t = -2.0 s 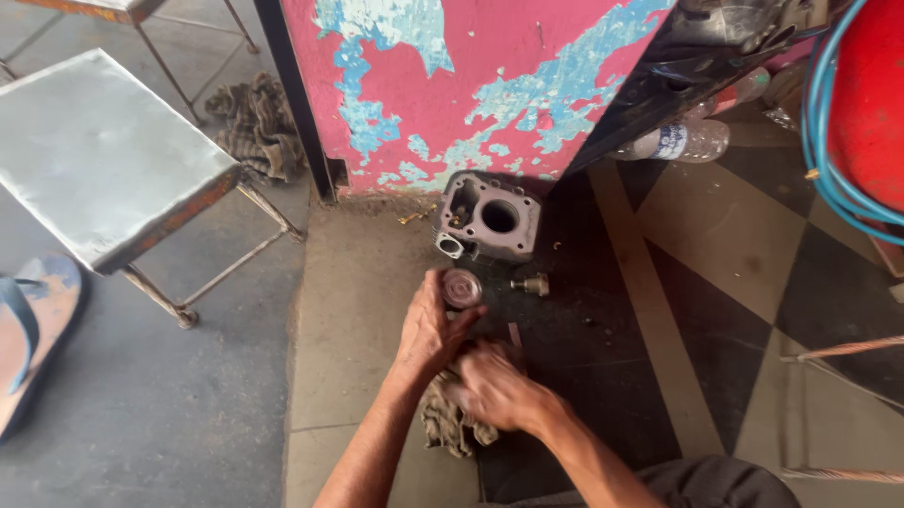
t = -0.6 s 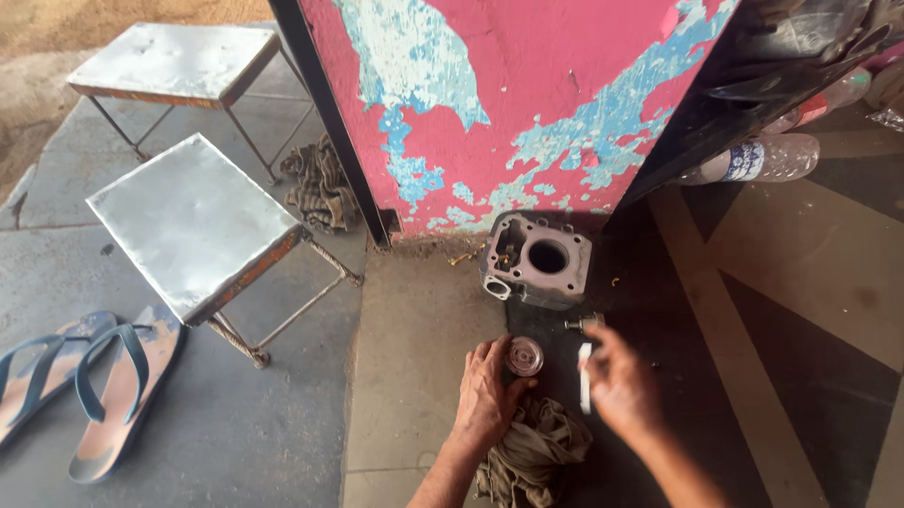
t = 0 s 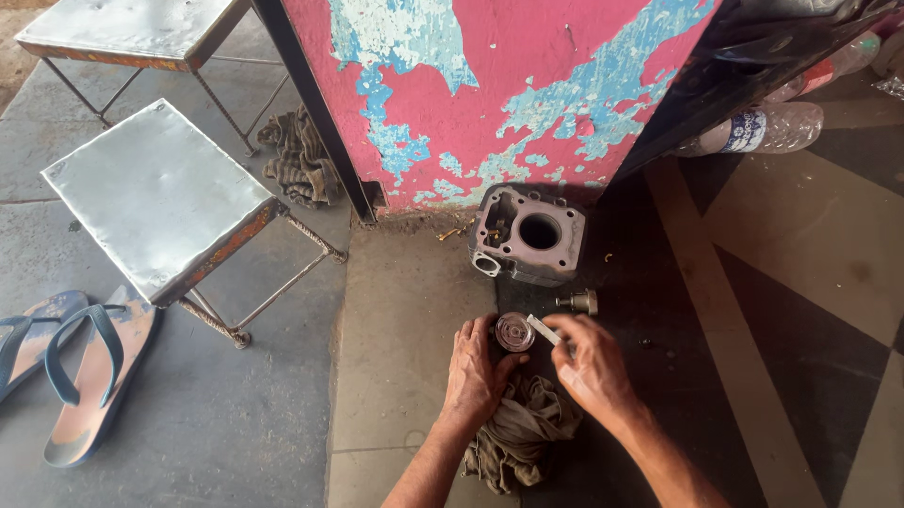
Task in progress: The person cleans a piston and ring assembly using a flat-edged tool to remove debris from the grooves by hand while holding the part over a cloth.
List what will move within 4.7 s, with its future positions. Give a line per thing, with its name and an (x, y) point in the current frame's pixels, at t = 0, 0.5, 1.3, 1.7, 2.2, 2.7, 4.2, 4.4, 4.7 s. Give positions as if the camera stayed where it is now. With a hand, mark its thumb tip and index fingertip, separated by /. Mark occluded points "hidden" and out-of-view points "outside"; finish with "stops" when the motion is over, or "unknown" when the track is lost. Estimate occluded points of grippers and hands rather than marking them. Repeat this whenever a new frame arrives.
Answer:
flat metal scraper blade: (545, 330) (540, 331) (529, 336) (523, 334) (520, 333) (524, 330) (524, 330) (523, 327) (540, 328)
right hand: (557, 344)/(544, 322) (553, 340)/(539, 321) (530, 342)/(519, 321) (529, 338)/(518, 317) (527, 336)/(519, 320) (534, 333)/(523, 318) (536, 336)/(522, 315) (531, 337)/(520, 315) (544, 332)/(535, 316)

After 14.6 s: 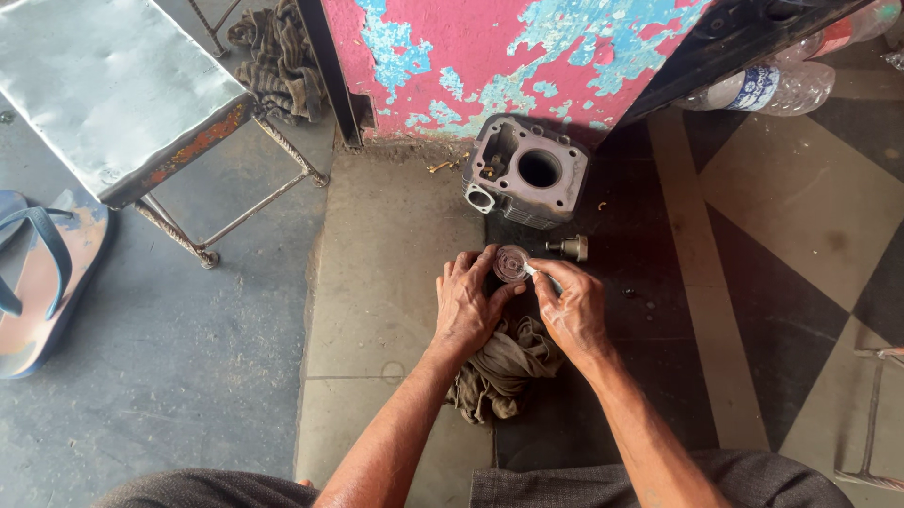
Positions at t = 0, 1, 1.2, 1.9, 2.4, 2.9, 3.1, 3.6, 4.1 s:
flat metal scraper blade: (533, 270) (522, 278) (529, 273) (523, 272) (526, 273) (526, 271) (523, 273) (527, 270) (551, 248)
right hand: (534, 274)/(530, 261) (523, 283)/(524, 266) (528, 281)/(527, 265) (521, 279)/(522, 265) (523, 281)/(524, 263) (524, 279)/(524, 262) (525, 280)/(522, 264) (531, 273)/(519, 260) (551, 256)/(540, 245)

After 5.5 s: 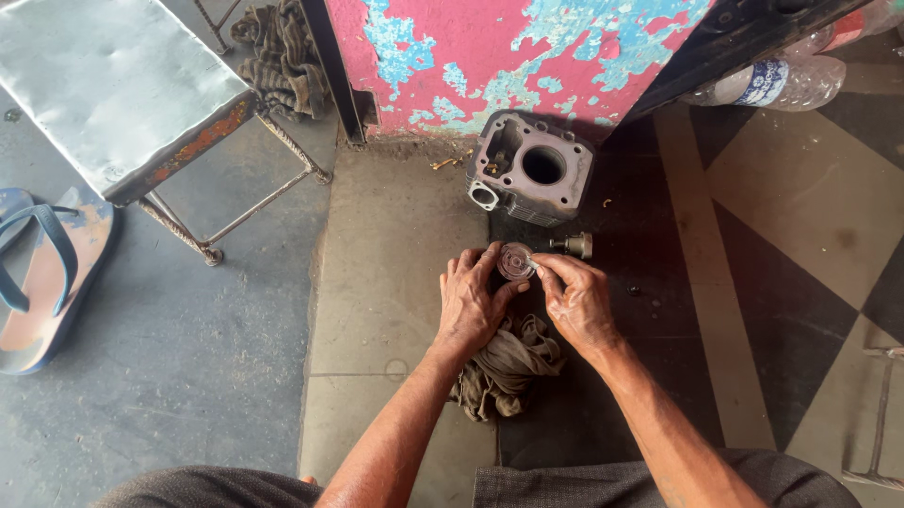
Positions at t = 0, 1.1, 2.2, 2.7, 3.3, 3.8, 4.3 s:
flat metal scraper blade: (535, 265) (558, 251) (530, 267) (530, 264) (538, 261) (533, 260) (531, 264)
right hand: (536, 269)/(530, 255) (563, 255)/(555, 246) (533, 271)/(527, 263) (535, 264)/(527, 256) (548, 265)/(542, 254) (536, 267)/(531, 255) (533, 268)/(527, 255)

